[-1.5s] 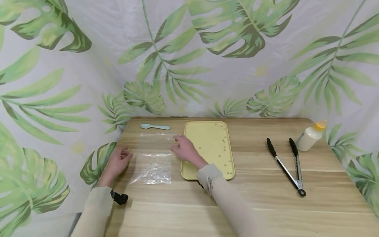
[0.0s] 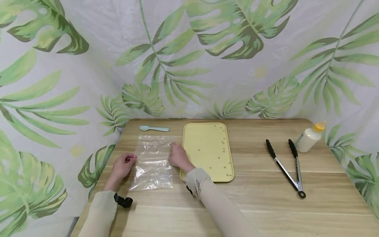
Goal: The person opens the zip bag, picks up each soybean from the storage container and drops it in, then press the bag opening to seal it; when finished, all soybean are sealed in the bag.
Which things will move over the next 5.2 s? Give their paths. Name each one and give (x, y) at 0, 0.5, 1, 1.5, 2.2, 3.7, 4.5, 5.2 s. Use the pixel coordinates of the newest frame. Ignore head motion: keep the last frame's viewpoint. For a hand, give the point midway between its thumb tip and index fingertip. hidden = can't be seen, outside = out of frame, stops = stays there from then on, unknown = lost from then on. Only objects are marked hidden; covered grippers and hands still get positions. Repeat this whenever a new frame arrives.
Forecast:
clear plastic zip bag: (154, 161) (158, 155) (164, 144) (179, 143) (199, 145) (211, 154) (212, 156) (210, 158)
left hand: (130, 157) (133, 150) (139, 141) (154, 140) (175, 135) (187, 135) (190, 138) (188, 130)
right hand: (165, 150) (167, 143) (174, 136) (189, 128) (211, 138) (223, 136) (221, 140) (215, 152)

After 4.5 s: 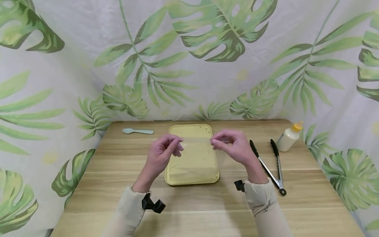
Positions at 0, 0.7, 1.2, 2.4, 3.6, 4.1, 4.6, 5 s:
clear plastic zip bag: (195, 159) (194, 161) (193, 171) (191, 169) (193, 170) (194, 169) (194, 164) (194, 165)
left hand: (174, 141) (172, 132) (181, 155) (185, 160) (185, 162) (182, 163) (175, 163) (168, 162)
right hand: (206, 142) (199, 154) (190, 164) (186, 166) (187, 165) (188, 163) (195, 160) (200, 157)

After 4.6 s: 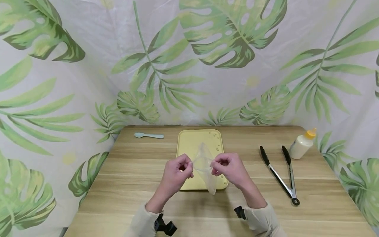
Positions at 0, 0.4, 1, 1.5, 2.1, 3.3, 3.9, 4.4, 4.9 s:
clear plastic zip bag: (203, 169) (203, 169) (200, 170) (198, 169) (197, 170) (159, 162) (162, 165) (171, 169) (172, 172)
left hand: (185, 167) (177, 166) (170, 164) (177, 166) (175, 166) (139, 159) (147, 159) (158, 162) (161, 164)
right hand: (204, 165) (209, 162) (213, 161) (204, 165) (199, 167) (214, 159) (212, 166) stops

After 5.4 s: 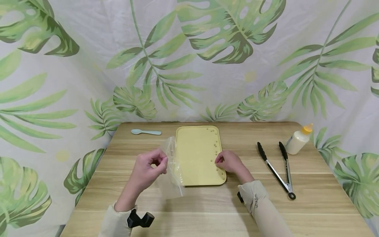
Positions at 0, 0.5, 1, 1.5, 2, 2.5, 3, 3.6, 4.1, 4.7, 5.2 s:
clear plastic zip bag: (171, 169) (176, 170) (180, 170) (182, 172) (184, 172) (182, 169) stops
soybean: (216, 164) (215, 155) (200, 157) (185, 167) (183, 168) hidden hidden hidden hidden hidden hidden
left hand: (161, 161) (164, 162) (168, 163) stops
right hand: (210, 164) (209, 154) (194, 157) (179, 167) (177, 167) (179, 164) (202, 156) (214, 167) (215, 171) (215, 172) (212, 170)

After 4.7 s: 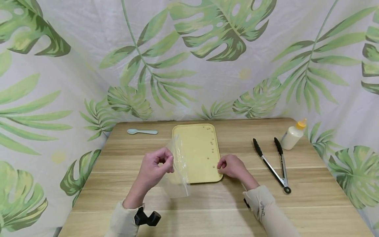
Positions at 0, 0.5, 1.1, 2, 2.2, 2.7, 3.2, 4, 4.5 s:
soybean: (219, 170) (216, 167) (205, 159) (180, 166) hidden hidden hidden hidden hidden
right hand: (212, 170) (209, 167) (198, 160) (176, 166) (177, 165) (200, 158) (213, 169) (213, 174) (212, 174)

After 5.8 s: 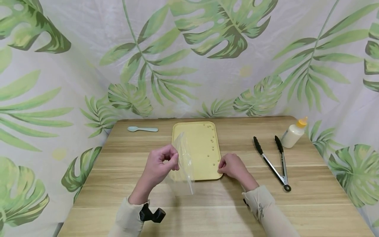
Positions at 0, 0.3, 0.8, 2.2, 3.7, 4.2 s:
soybean: (219, 170) (218, 169) (215, 167) (188, 160) hidden hidden
right hand: (212, 169) (211, 169) (209, 166) (183, 160) (200, 152) (209, 163)

